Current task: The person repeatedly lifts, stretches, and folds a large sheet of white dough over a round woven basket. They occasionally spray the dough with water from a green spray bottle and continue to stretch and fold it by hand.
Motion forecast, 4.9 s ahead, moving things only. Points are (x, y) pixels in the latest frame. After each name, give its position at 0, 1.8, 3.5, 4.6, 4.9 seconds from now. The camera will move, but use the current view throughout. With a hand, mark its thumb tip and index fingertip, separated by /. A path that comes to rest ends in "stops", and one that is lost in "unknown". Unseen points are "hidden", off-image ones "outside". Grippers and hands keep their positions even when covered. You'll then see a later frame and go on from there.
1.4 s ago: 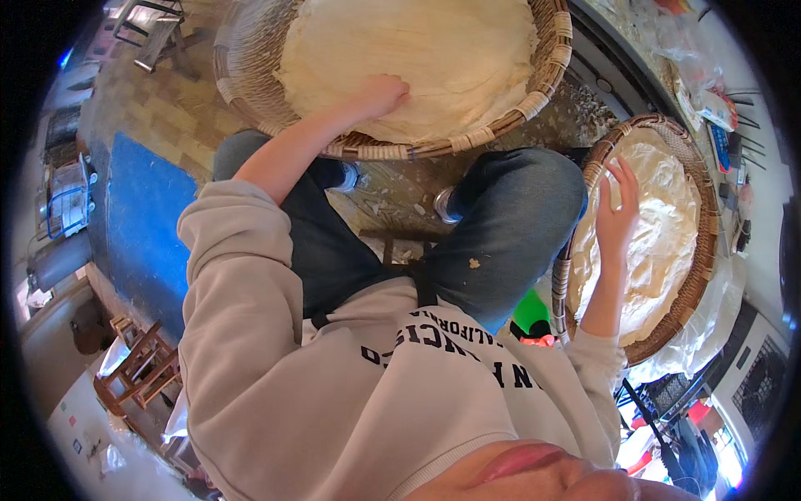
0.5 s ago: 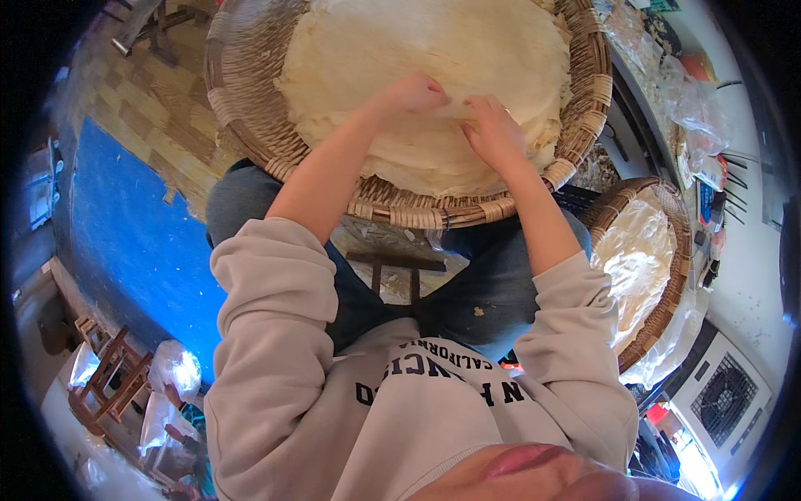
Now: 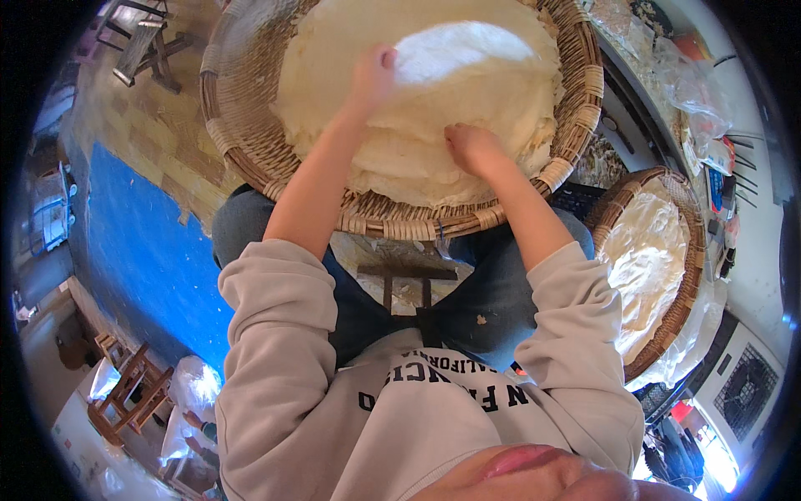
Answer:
thin white dough sheet: (432, 53) (620, 263) (618, 265) (632, 276) (632, 276)
right hand: (448, 139)/(451, 138) (724, 338)/(733, 292) (643, 229)/(660, 227) outside outside

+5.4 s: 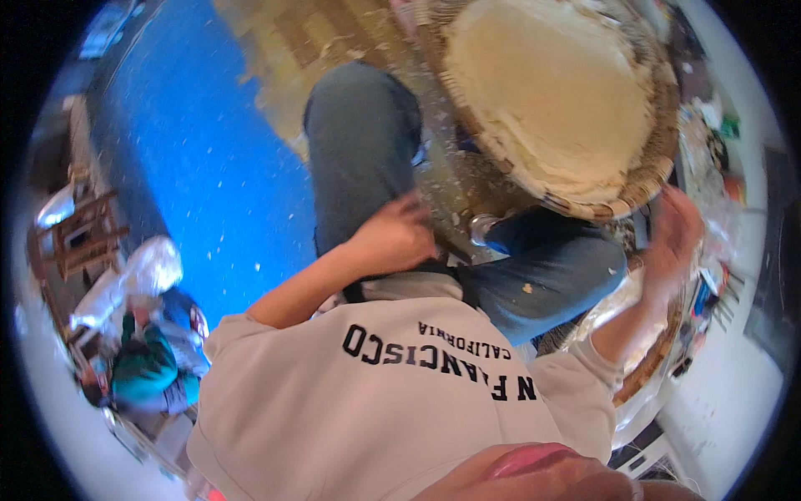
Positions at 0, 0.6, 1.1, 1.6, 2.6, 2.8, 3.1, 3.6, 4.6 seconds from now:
thin white dough sheet: (548, 94) (560, 87) (564, 92) (552, 14) (613, 83) (682, 182) (645, 336) (676, 319) (594, 330)
left hand: (428, 243)/(436, 225) (525, 131)/(525, 126) (549, 105)/(541, 95) outside unknown
right hand: (662, 224)/(667, 210) (527, 179)/(529, 165) (535, 163)/(540, 144) (526, 169)/(537, 143) (675, 260)/(655, 200) (679, 285)/(656, 240) (689, 336)/(688, 295) (706, 392)/(719, 389) (597, 362)/(607, 368)

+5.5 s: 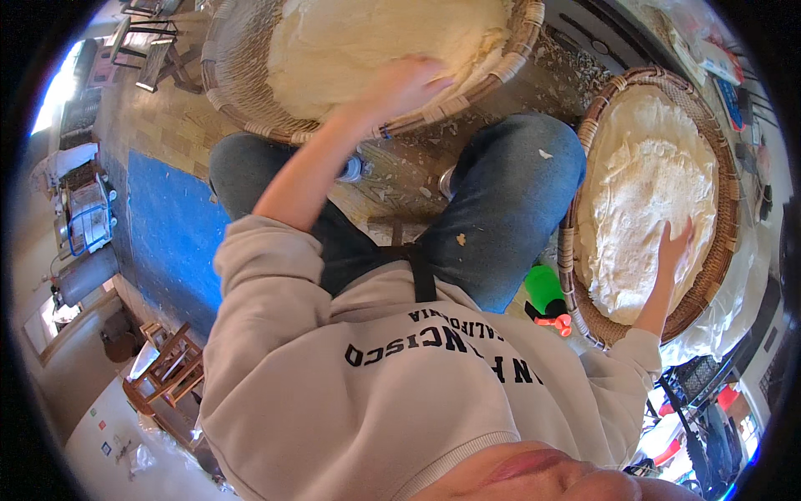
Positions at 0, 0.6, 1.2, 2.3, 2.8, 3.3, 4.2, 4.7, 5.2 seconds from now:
thin white dough sheet: (388, 44) (371, 34) (375, 22) hidden outside (714, 96) (646, 196) (639, 187) (648, 183)
left hand: (446, 88)/(445, 77) (364, 49)/(360, 54) (373, 53)/(360, 39) unknown
right hand: (668, 220)/(690, 213) (410, 88)/(408, 75) (410, 82)/(416, 65) (410, 103)/(418, 88) (413, 88)/(433, 27) unknown

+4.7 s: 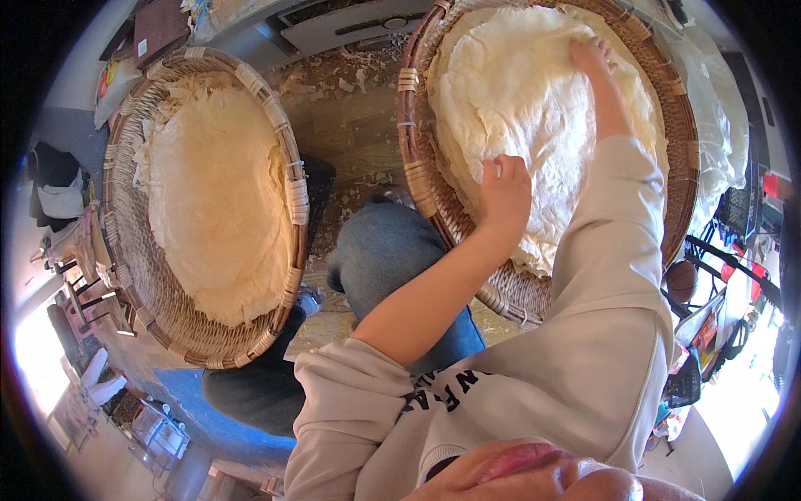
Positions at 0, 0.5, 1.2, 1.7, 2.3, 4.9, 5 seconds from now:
thin white dough sheet: (538, 132) (541, 125) (545, 128) (568, 235) stops
thin white dough sheet: (215, 200) (215, 200) (215, 200) (215, 200) (188, 216) (303, 417) (375, 393)
left hand: (512, 191)/(513, 170) (515, 191)/(515, 168) (540, 182)/(534, 174) (274, 233)/(266, 231) (199, 224)/(202, 223) (153, 306)/(169, 242) (138, 295)/(145, 240)
right hand: (573, 35)/(593, 29) (566, 35)/(585, 19) (549, 71)/(560, 50) (335, 173)/(322, 155) (242, 231)/(230, 220) unknown

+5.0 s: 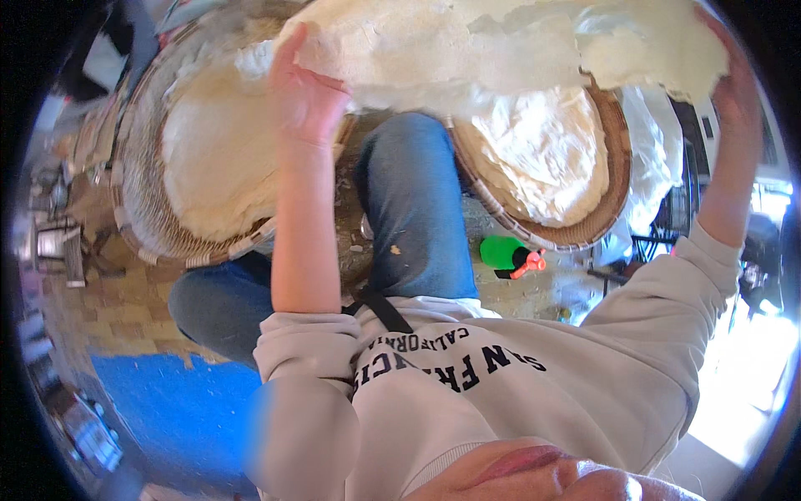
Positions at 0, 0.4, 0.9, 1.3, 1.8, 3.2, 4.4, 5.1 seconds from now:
thin white dough sheet: (501, 48) (567, 51) (527, 142) (519, 141) (520, 133) (532, 134) stops
green spray bottle with orange nozzle: (506, 254) (506, 254) (506, 254) (506, 254) (506, 254) (568, 299) (539, 272) (487, 225)
left hand: (291, 32)/(325, 14) outside (507, 164)/(497, 155) (511, 189)/(512, 176) (511, 196)/(512, 179) (252, 181)/(258, 187) (264, 189)/(258, 180) (289, 151)/(276, 145)

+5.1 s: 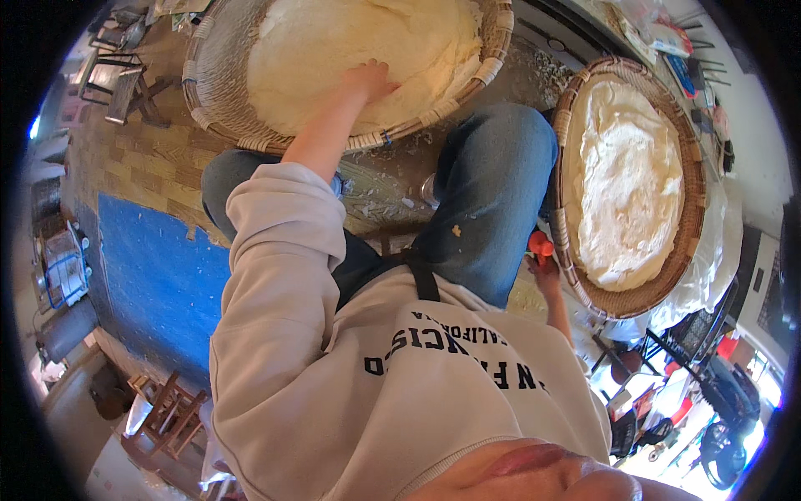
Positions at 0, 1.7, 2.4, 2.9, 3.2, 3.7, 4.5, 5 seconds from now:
thin white dough sheet: (363, 56) (380, 17) (712, 143) (616, 182) (611, 182) (610, 178) (611, 177) (620, 172)
right hand: (527, 258)/(533, 255) (602, 192)/(517, 122) (764, 234)/(770, 228) (643, 246)/(652, 251) (653, 185)/(669, 180) (650, 161)/(663, 164) (628, 215)/(645, 217) (623, 164)/(628, 152)

